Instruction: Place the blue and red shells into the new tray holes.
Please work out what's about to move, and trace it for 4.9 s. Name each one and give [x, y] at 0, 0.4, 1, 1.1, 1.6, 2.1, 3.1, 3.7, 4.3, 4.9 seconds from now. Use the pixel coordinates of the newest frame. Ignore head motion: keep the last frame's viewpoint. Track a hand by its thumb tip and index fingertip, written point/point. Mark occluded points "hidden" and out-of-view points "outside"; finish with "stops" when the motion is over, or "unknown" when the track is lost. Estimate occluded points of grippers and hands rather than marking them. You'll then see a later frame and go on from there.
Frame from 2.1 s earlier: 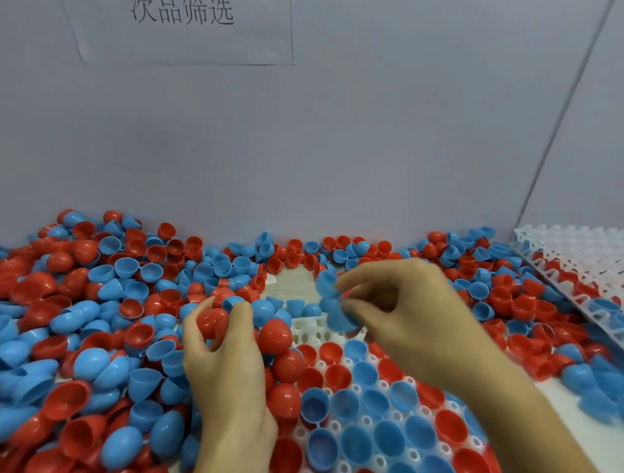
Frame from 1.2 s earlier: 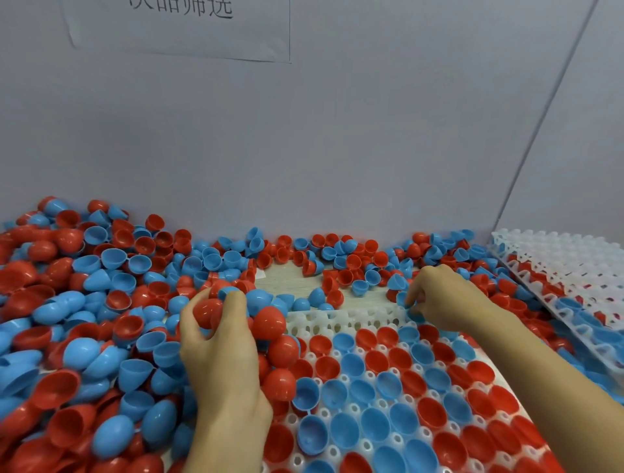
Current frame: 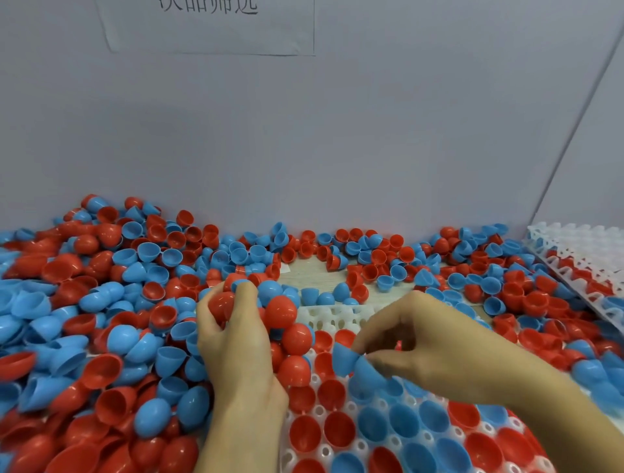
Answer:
handful of red and blue shells: [268, 322] [270, 321] [297, 324] [298, 323] [299, 324] [298, 326] [307, 321] [311, 322] [302, 323] [296, 323]
blue shell: [344, 359] [388, 311] [323, 287] [319, 286] hidden hidden hidden hidden hidden hidden
blue shell: [369, 375] [409, 328] [319, 317] [318, 308] [300, 286] [285, 291] [416, 298] hidden hidden hidden
blue shell: hidden hidden hidden hidden hidden hidden hidden [342, 292] [336, 306] [405, 269]
left hand: [246, 277]/[239, 273] [247, 279]/[239, 271] [277, 282]/[259, 270] [283, 283]/[265, 268] [289, 282]/[269, 271] [291, 279]/[270, 271] [285, 273]/[282, 263] [292, 269]/[283, 256] [280, 271]/[264, 258] [271, 268]/[255, 260]
right hand: [360, 357]/[347, 359] [406, 318]/[393, 318] [318, 308]/[316, 304] [319, 300]/[315, 294] [301, 274]/[316, 267] [314, 291]/[279, 294] [418, 293]/[400, 286] [336, 282]/[328, 277] [332, 271]/[330, 299] [399, 263]/[398, 269]

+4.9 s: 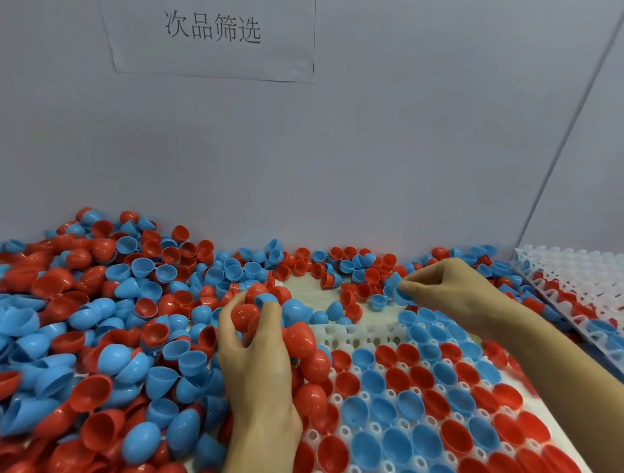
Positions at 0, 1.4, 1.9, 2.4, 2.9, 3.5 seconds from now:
handful of red and blue shells: [291, 343] [306, 342] [301, 340] stops
blue shell: hidden [320, 305] [319, 308] [344, 288] [371, 317] hidden
red shell: hidden [300, 286] [308, 287] [309, 289] [309, 284] [348, 304]
left hand: [267, 288]/[252, 279] [284, 285]/[273, 272] [276, 293]/[270, 277] [286, 291]/[269, 272] [277, 291]/[269, 276] [284, 291]/[274, 273]
right hand: [393, 284]/[391, 289] [312, 297]/[310, 306] [327, 302]/[317, 310] [341, 285]/[344, 290] [374, 306]/[360, 302] [350, 291]/[345, 295]

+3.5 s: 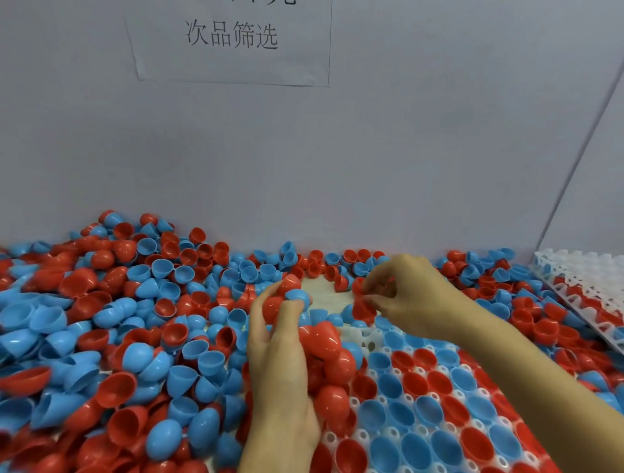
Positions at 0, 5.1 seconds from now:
handful of red and blue shells: [317, 343] [256, 346]
left hand: [302, 294]/[291, 275] [229, 312]/[224, 328]
right hand: [366, 295]/[361, 299] [276, 313]/[265, 315]

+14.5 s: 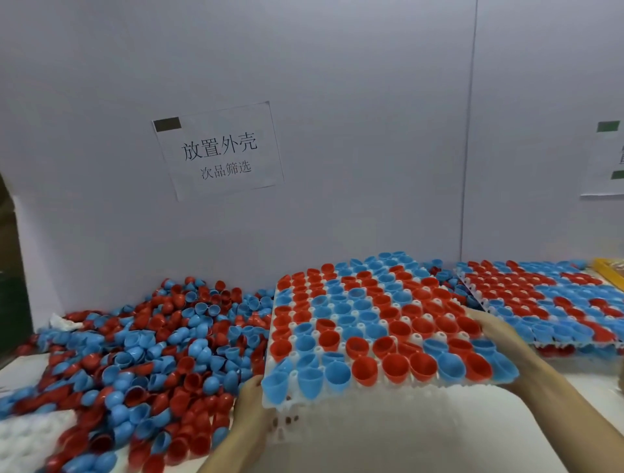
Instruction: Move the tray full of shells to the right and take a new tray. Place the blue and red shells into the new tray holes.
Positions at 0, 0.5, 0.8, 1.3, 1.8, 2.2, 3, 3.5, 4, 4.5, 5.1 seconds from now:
white tray filled with red and blue shells: hidden [368, 328] [384, 333] [432, 287] [529, 290] stops
empty white perforated tray: [366, 429] [366, 429] [366, 429] [366, 429] [366, 429] [366, 429] [366, 429] [349, 366] [347, 364] [356, 395] [354, 372]

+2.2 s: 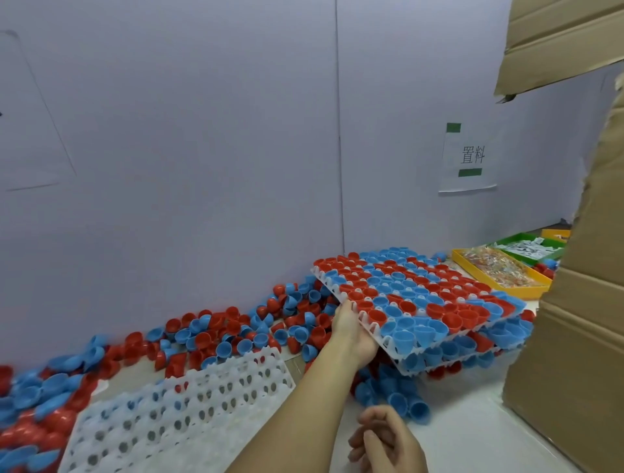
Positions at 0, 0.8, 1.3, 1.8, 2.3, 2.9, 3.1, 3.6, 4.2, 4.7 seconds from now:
empty white perforated tray: [205, 439] [205, 439] outside outside outside outside [202, 467] [201, 468] [198, 452] [198, 452]
left hand: [349, 293]/[367, 297] [213, 418]/[222, 399] outside outside outside outside outside outside [218, 326]/[191, 295] [214, 342]/[195, 319]
right hand: [366, 438]/[356, 435] [359, 448]/[336, 442] [274, 408]/[270, 391] [244, 409]/[251, 389] [251, 445]/[262, 439] [243, 406]/[250, 413] [244, 400]/[246, 413] [185, 404]/[190, 377] [191, 412]/[190, 392] [190, 414]/[187, 393]

